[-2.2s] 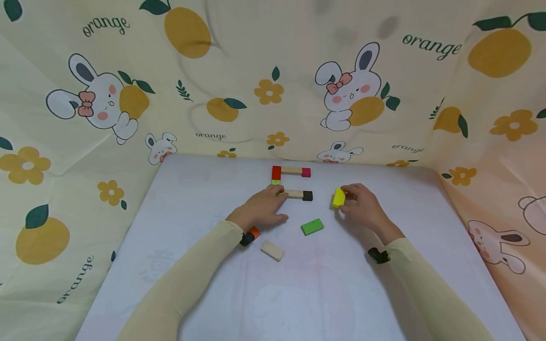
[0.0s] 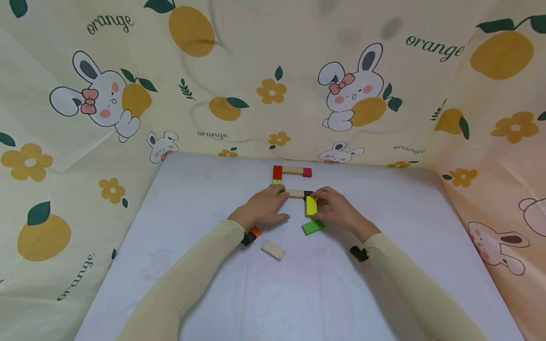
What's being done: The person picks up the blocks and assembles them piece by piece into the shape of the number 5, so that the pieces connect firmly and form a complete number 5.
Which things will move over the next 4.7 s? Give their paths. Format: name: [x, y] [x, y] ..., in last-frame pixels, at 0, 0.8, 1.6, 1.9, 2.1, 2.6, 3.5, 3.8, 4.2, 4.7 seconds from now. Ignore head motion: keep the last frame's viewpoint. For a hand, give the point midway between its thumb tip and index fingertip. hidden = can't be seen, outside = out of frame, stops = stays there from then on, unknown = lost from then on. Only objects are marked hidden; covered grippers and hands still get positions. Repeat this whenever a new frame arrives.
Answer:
left hand: [295, 206] [294, 206] [295, 206] [295, 206] [295, 206] [294, 206] [296, 200] [297, 201] [309, 218] [316, 228]

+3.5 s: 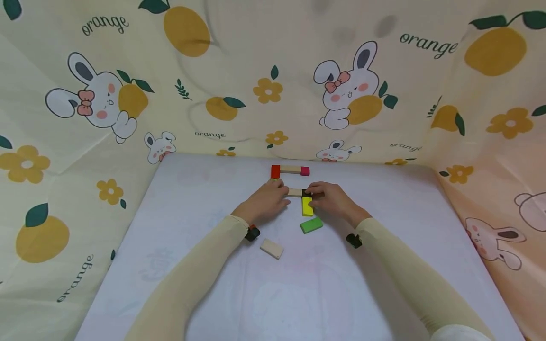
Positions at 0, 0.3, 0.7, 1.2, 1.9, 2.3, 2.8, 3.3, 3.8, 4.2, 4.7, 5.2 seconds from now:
left hand: [294, 199] [295, 200] [307, 216] [314, 226] [313, 229] [310, 228] [306, 227] [305, 227] [304, 227] [305, 228] [304, 223] [287, 222]
right hand: [312, 198] [312, 198] [312, 198] [313, 198] [312, 198] [312, 198] [312, 198] [312, 199] [312, 199] [312, 200] [317, 196] [324, 218]

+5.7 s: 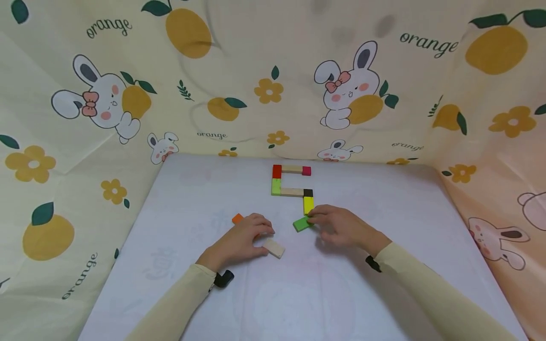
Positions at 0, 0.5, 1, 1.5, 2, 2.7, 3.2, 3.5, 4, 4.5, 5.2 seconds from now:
plain wooden rectangular block: [274, 248] [274, 248] [275, 244] [279, 232] [284, 228] stops
left hand: [276, 242] [276, 245] [277, 242] [281, 230] [287, 226] [288, 226] [288, 225] [288, 224] [288, 225] [288, 225] [277, 217]

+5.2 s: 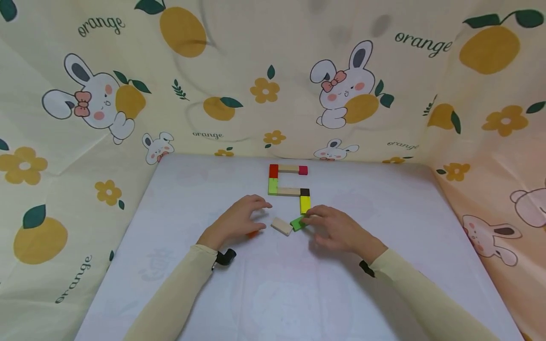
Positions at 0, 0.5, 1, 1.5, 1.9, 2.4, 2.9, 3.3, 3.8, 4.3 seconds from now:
orange square block: [253, 233] [253, 233] [251, 230] [252, 230] [254, 224] [260, 217] [268, 215] stops
left hand: [274, 217] [260, 229] [259, 231] [260, 232] [262, 225] [269, 219] [276, 216] stops
right hand: [313, 229] [305, 233] stops

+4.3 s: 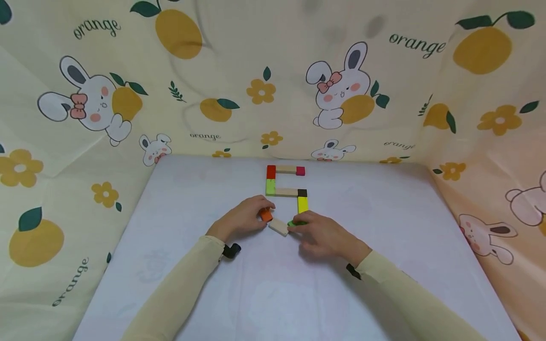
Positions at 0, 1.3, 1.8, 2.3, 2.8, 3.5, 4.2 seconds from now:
orange square block: hidden [233, 221] [234, 219] [242, 209] [256, 203] [262, 205] [263, 207]
left hand: [276, 216] [242, 222] [243, 221] [252, 211] [264, 204] [270, 207] [271, 207]

